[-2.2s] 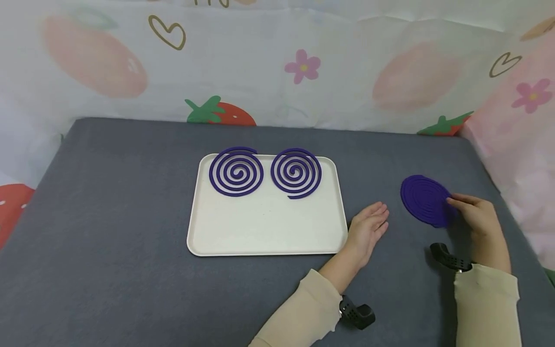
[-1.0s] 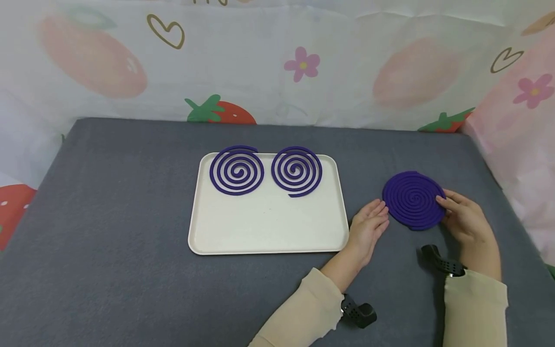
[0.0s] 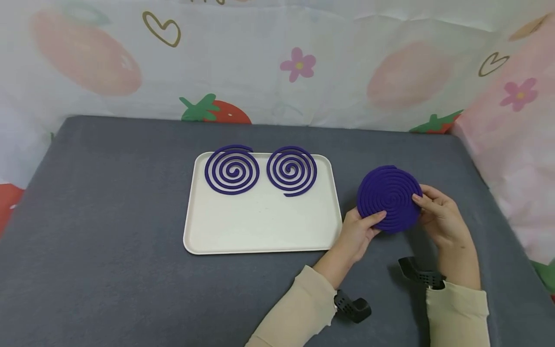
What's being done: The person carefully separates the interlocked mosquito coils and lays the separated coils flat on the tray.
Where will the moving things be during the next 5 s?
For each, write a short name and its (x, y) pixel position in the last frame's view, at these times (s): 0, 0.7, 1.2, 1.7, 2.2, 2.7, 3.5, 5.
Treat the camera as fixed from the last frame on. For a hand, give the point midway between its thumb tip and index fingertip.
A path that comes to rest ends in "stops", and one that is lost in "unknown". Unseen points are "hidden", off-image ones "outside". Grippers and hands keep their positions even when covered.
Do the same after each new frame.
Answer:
purple spiral mosquito coil: (389, 199) (354, 193) (306, 195) (268, 198) (269, 202) (266, 200) stops
purple spiral mosquito coil: (391, 199) (355, 193) (308, 195) (270, 198) (271, 202) (268, 200) stops
left hand: (374, 204) (338, 193) (295, 195) (259, 200) stops
right hand: (400, 191) (354, 185) (309, 187) (276, 194) (273, 196) stops

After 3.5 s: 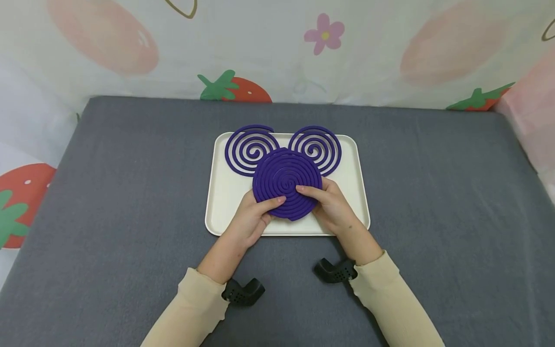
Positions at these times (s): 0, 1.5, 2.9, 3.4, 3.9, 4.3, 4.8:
purple spiral mosquito coil: (287, 184) (286, 184) (284, 180) (297, 175) (293, 174) stops
purple spiral mosquito coil: (289, 184) (287, 184) (286, 180) (299, 175) (294, 174) stops
left hand: (278, 187) (277, 185) (276, 182) (268, 176) (264, 174) stops
right hand: (293, 183) (291, 183) (299, 177) (314, 171) (319, 168) stops

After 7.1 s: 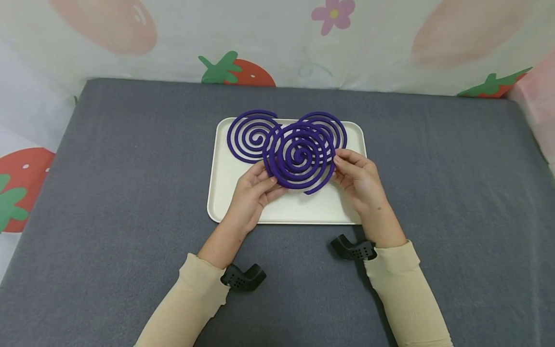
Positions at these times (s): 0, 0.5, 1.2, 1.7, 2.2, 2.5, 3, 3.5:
purple spiral mosquito coil: (295, 155) (290, 154) (269, 180) (246, 194) (245, 192) (248, 193) (256, 194) (254, 193)
purple spiral mosquito coil: (302, 157) (297, 156) (315, 181) (326, 195) stops
left hand: (274, 168) (272, 165) (247, 185) (220, 193) (212, 189) (213, 191) (221, 197) unknown
right hand: (328, 158) (321, 160) (335, 178) (345, 187) (346, 191) (351, 189) (352, 188) unknown

